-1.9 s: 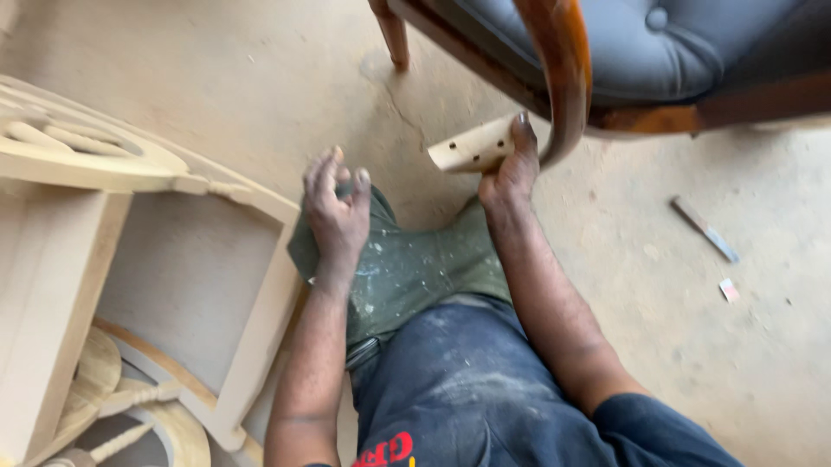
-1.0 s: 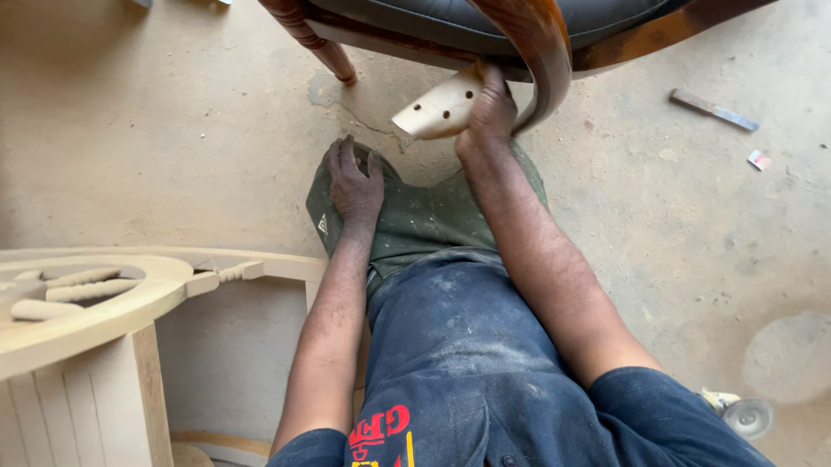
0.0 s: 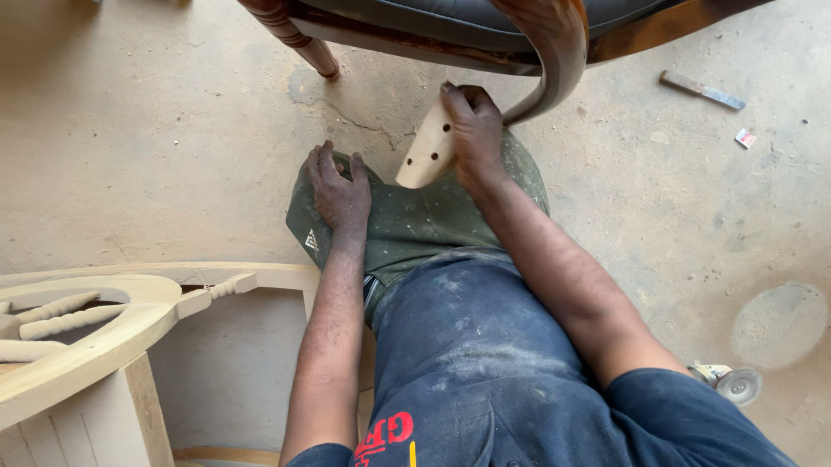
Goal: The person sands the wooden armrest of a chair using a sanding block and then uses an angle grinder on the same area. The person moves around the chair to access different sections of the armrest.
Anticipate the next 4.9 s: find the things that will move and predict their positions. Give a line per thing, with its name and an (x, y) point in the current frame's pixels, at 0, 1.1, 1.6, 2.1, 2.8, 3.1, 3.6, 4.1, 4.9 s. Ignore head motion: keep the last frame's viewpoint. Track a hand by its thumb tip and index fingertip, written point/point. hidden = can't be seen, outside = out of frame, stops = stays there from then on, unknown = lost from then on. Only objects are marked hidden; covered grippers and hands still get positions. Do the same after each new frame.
folded sandpaper disc with holes: (430, 143) outside outside (747, 62) (623, 211) stops
angle grinder with red disc: (708, 380) (708, 380) (708, 380) (708, 380) (727, 397) (714, 395) (765, 376) outside (814, 227)
varnished wooden armchair with grey cushion: (513, 23) outside outside outside outside stops
left hand: (357, 156)/(327, 142) outside outside outside (367, 90)/(287, 52) (523, 175)/(482, 127) (671, 295)/(629, 259) (692, 312)/(673, 258) (582, 182)/(631, 184)
right hand: (447, 90)/(448, 96) (637, 18)/outside outside (795, 83)/(812, 74) (656, 375)/(684, 410) (653, 363)/(672, 392) (667, 349)/(673, 341) (678, 317)/(618, 273) (582, 273)/(586, 220)

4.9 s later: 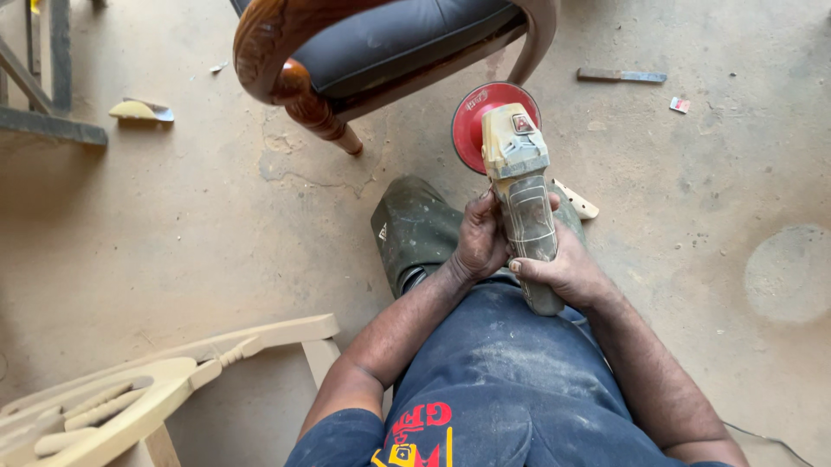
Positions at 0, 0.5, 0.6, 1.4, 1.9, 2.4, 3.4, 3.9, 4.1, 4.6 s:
angle grinder with red disc: (522, 188) (513, 134) (516, 132) (516, 102) (516, 98) (514, 96) (518, 90) (521, 95) (523, 97) (517, 85)
left hand: (490, 189)/(537, 179) (476, 163)/(528, 162) (480, 163)/(527, 163) (483, 151)/(534, 151) (484, 147)/(537, 147) (485, 146)/(537, 147) (490, 141)/(543, 142) (495, 146)/(548, 145) (497, 146)/(547, 147) (492, 138)/(545, 140)
right hand: (514, 266)/(514, 220) (510, 242)/(512, 198) (511, 237)/(510, 203) (515, 221)/(513, 180) (518, 218)/(517, 177) (520, 215)/(523, 171) (523, 212)/(527, 162) (529, 218)/(527, 171) (527, 218)/(525, 179) (524, 210)/(529, 163)

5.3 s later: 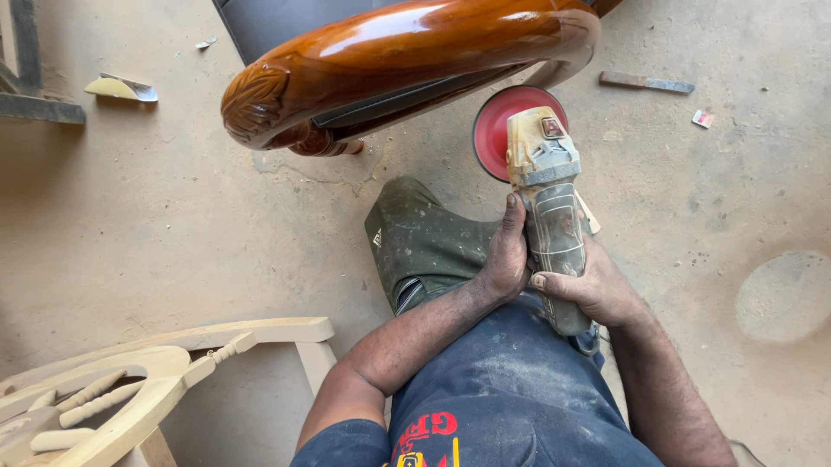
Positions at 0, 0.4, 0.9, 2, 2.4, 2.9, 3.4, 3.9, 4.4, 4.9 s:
angle grinder with red disc: (548, 202) (521, 198) (508, 201) (499, 195) (498, 195) (504, 191) (573, 222) (661, 267) (767, 319) (733, 290)
left hand: (510, 198)/(561, 194) (484, 196)/(538, 188) (475, 196)/(525, 188) (470, 191)/(518, 181) (469, 191)/(518, 181) (474, 189)/(523, 182) (539, 211)/(575, 210) (634, 284)/(658, 237) (748, 356)/(737, 287) (577, 287)/(574, 257)
right hand: (538, 281)/(533, 227) (521, 277)/(518, 225) (513, 279)/(509, 223) (509, 274)/(504, 217) (505, 274)/(502, 222) (510, 271)/(509, 215) (561, 301)/(554, 257) (611, 323)/(604, 289) (689, 368)/(681, 316) (668, 299)/(716, 298)

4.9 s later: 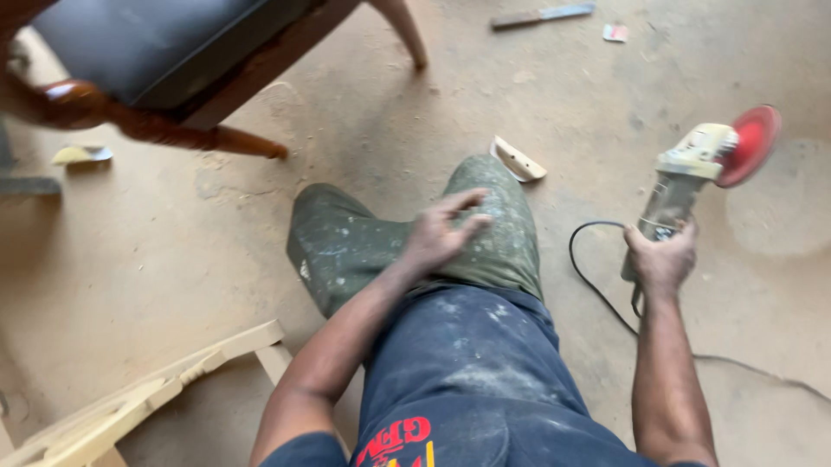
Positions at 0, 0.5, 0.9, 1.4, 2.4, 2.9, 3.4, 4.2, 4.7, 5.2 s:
folded sandpaper disc with holes: (518, 160) (518, 160) (518, 160) (518, 160) (509, 159) (544, 158) (557, 132) (387, 147) (333, 98) (309, 74)
angle grinder with red disc: (680, 192) (655, 197) (639, 190) (625, 188) (613, 195) stops
left hand: (485, 224)/(482, 195) (418, 233)/(410, 215) (410, 225)/(398, 209) (335, 133)/(309, 106) (322, 126)/(293, 100) (347, 72)/(316, 20) (279, 128)/(231, 101) (263, 137)/(232, 113) (342, 205)/(326, 189) (351, 208)/(330, 192)
right hand: (628, 226)/(682, 211) (618, 216)/(674, 214) (595, 214)/(662, 211) (591, 221)/(650, 202) (519, 183)/(528, 147) (538, 174)/(555, 172) (553, 153)/(569, 147) (427, 135)/(412, 122) (358, 54)/(373, 45) (332, 7)/(354, 10)

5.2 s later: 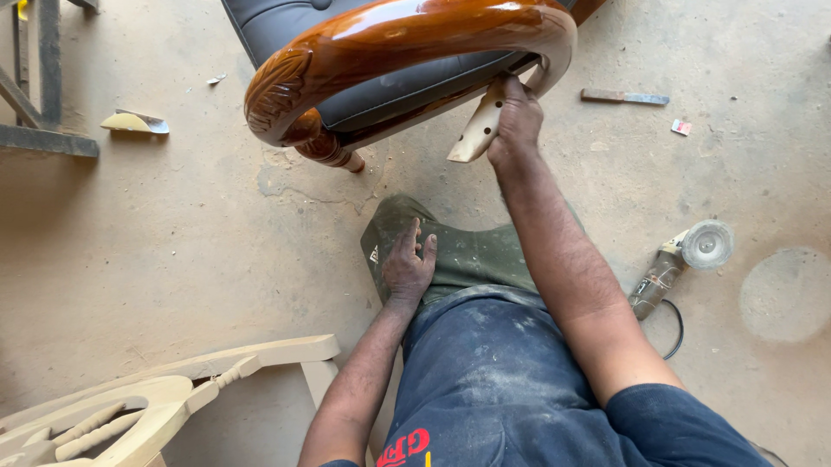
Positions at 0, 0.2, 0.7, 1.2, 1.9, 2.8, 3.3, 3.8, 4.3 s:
folded sandpaper disc with holes: (479, 126) (421, 162) (408, 169) (410, 162) (474, 132) (473, 126) (491, 117) (458, 132) (409, 165)
right hand: (502, 69)/(506, 71) (422, 112)/(429, 109) (407, 112)/(411, 114) (407, 117)/(414, 119) (487, 79)/(490, 64) (508, 78)/(502, 77) (523, 74)/(516, 81) (491, 75)/(489, 76) (415, 115)/(419, 124)

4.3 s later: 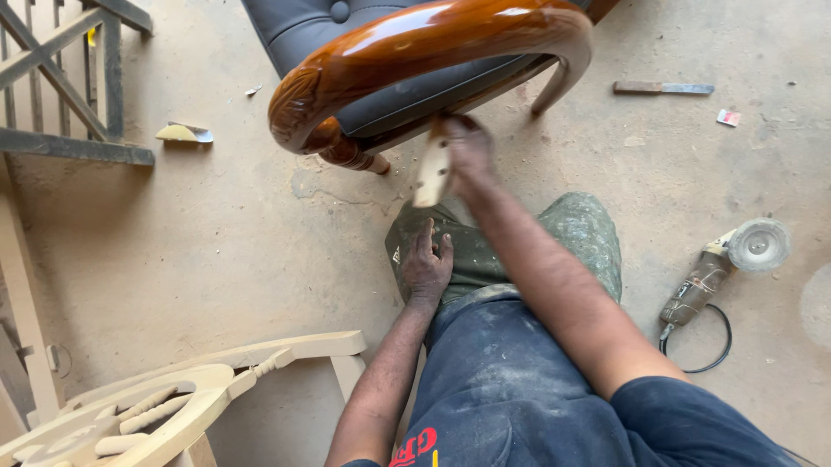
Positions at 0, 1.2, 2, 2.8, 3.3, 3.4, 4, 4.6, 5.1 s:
folded sandpaper disc with holes: (434, 166) (381, 191) (384, 194) (491, 128) (457, 155) (497, 131) (508, 120) (479, 136) (378, 196)
right hand: (436, 117)/(442, 125) (370, 146)/(381, 138) (382, 143)/(388, 137) (524, 74)/(515, 77) (460, 112)/(459, 109) (526, 75)/(513, 73) (541, 51)/(529, 55) (509, 80)/(509, 82) (369, 149)/(380, 146)

